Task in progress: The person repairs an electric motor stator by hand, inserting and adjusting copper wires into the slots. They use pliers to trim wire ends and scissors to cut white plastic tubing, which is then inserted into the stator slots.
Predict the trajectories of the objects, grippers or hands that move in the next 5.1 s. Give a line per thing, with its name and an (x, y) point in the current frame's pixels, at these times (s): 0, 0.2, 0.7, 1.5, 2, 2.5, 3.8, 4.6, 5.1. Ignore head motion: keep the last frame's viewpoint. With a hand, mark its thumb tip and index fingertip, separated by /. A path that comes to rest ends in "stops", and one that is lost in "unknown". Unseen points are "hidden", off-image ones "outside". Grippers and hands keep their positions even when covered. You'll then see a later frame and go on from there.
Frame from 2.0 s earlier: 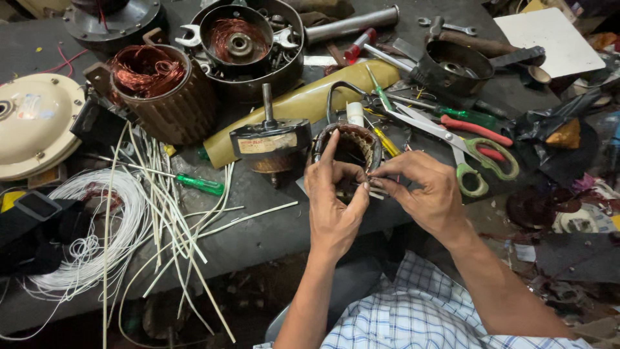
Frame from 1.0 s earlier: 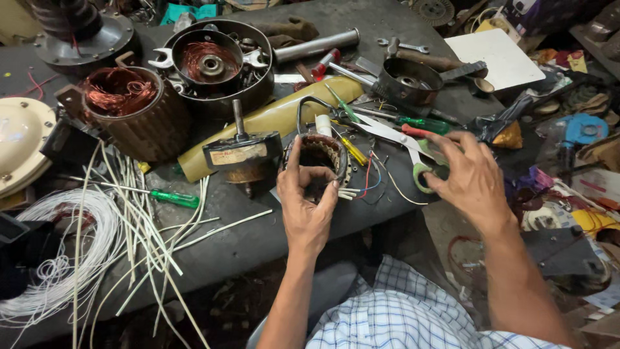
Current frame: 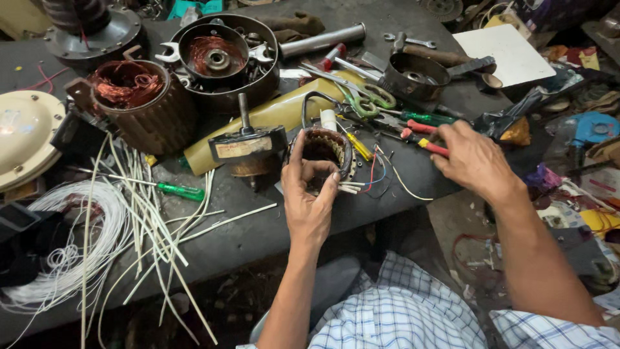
red-handled pliers: (418, 135) (419, 136) (429, 144) (408, 176) (387, 169) (382, 168) (387, 170) (406, 138) (392, 143)
left hand: (337, 176)/(301, 134) (337, 177)/(298, 135) (336, 175)/(294, 134) (334, 178)/(290, 135) (332, 178)/(289, 134) (331, 180)/(287, 136) (334, 184)/(300, 136) (335, 186)/(304, 136) (328, 186)/(296, 137)
right hand: (433, 158)/(437, 133) (434, 156)/(437, 136) (456, 158)/(455, 148) (432, 186)/(415, 165) (410, 175)/(401, 161) (406, 176)/(398, 161) (417, 178)/(399, 164) (406, 160)/(410, 132) (340, 191)/(330, 177)

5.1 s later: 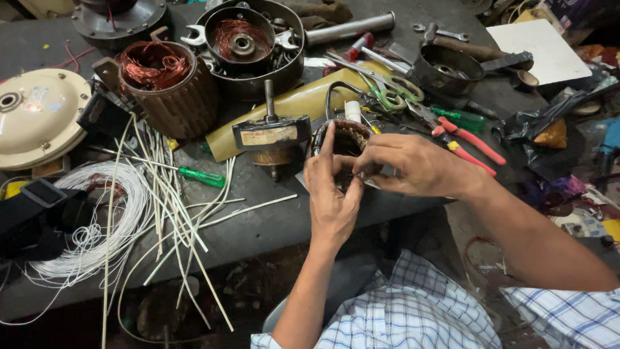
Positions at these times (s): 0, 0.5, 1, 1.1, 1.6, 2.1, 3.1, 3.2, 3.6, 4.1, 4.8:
right hand: (371, 186)/(361, 170) (374, 186)/(365, 171) (371, 183)/(351, 168) (373, 183)/(352, 169) (392, 163)/(391, 149) (370, 173)/(374, 165) (387, 158)/(391, 149) (384, 162)/(387, 149) (373, 182)/(364, 162) (374, 186)/(356, 167) (376, 179)/(376, 162)

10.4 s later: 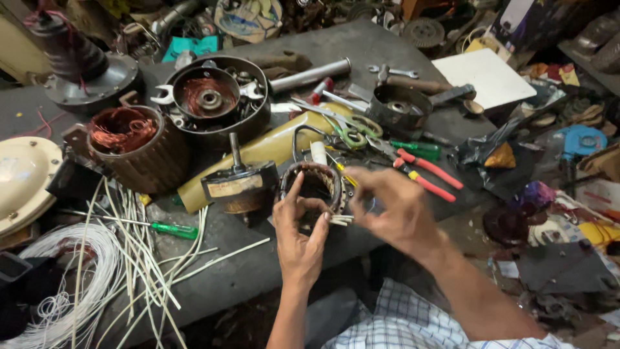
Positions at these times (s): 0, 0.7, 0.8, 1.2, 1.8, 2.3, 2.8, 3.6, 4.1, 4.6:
green-handled scissors: (344, 121) (342, 119) (342, 121) (390, 123) (444, 307) (433, 301) (453, 268) (338, 190) (335, 195) (334, 199)
motor stator with white-sleeved leads: (313, 189) (308, 192) (308, 194) (309, 195) (312, 196) (305, 190) (305, 198) (291, 197) stops
left hand: (328, 216)/(298, 176) (322, 216)/(294, 177) (322, 216)/(294, 177) (324, 217)/(295, 178) (327, 218)/(300, 179) (319, 214)/(292, 175) (321, 225)/(296, 183) stops
right hand: (354, 201)/(350, 171) (342, 147)/(339, 122) (340, 133)/(340, 117) (430, 118)/(412, 116) (439, 323)/(449, 308) (436, 310)/(437, 270) (460, 282)/(462, 259) (336, 214)/(323, 163) (335, 221)/(328, 171) (333, 224)/(320, 175)

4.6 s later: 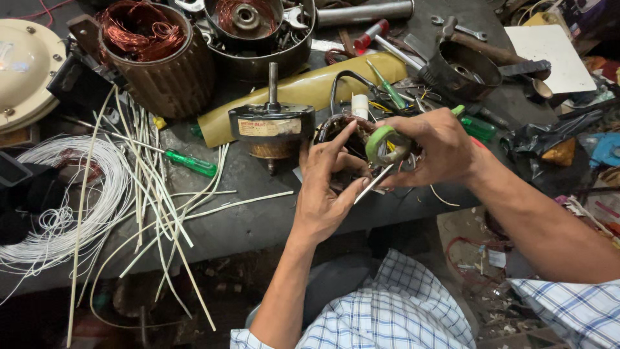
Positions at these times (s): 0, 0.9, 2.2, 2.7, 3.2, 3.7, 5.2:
green-handled scissors: (392, 157) (392, 159) (497, 126) (490, 225) (433, 224) (428, 217) (428, 231)
left hand: (366, 182)/(351, 124) (366, 183)/(353, 125) (368, 186)/(356, 125) (365, 174)/(344, 125) (374, 175)/(352, 124) (377, 174)/(348, 124) (380, 175)/(353, 122)
right hand: (381, 185)/(385, 126) (385, 185)/(380, 127) (472, 128)/(503, 84) (468, 184)/(448, 163) (403, 189)/(385, 163) (404, 187)/(390, 167) (404, 190)/(392, 167)

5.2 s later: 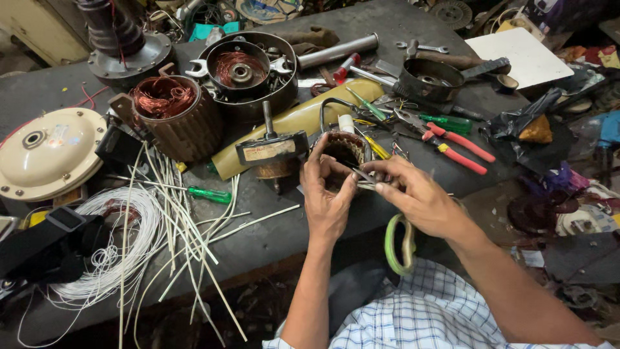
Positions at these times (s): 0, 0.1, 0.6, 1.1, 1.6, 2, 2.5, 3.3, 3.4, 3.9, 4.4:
green-handled scissors: (407, 218) (403, 215) (415, 208) (413, 198) (524, 136) (563, 230) (545, 266) (511, 273) hidden hidden hidden
left hand: (356, 178)/(324, 138) (355, 178)/(323, 140) (358, 178)/(324, 138) (357, 178)/(326, 139) (349, 174)/(325, 136) (455, 229)/(469, 183) (529, 272)/(498, 250) (509, 294)/(494, 250) (515, 290)/(517, 252) (300, 245)/(281, 217) (231, 286)/(181, 289)
right hand: (378, 187)/(366, 170) (376, 186)/(365, 171) (392, 176)/(379, 158) (395, 162)/(384, 146) (510, 78)/(502, 58) (588, 202)/(561, 183) (581, 247)/(567, 230) (486, 249)/(485, 239) (480, 238)/(479, 229) (421, 161)/(423, 152) (428, 150)/(429, 139)

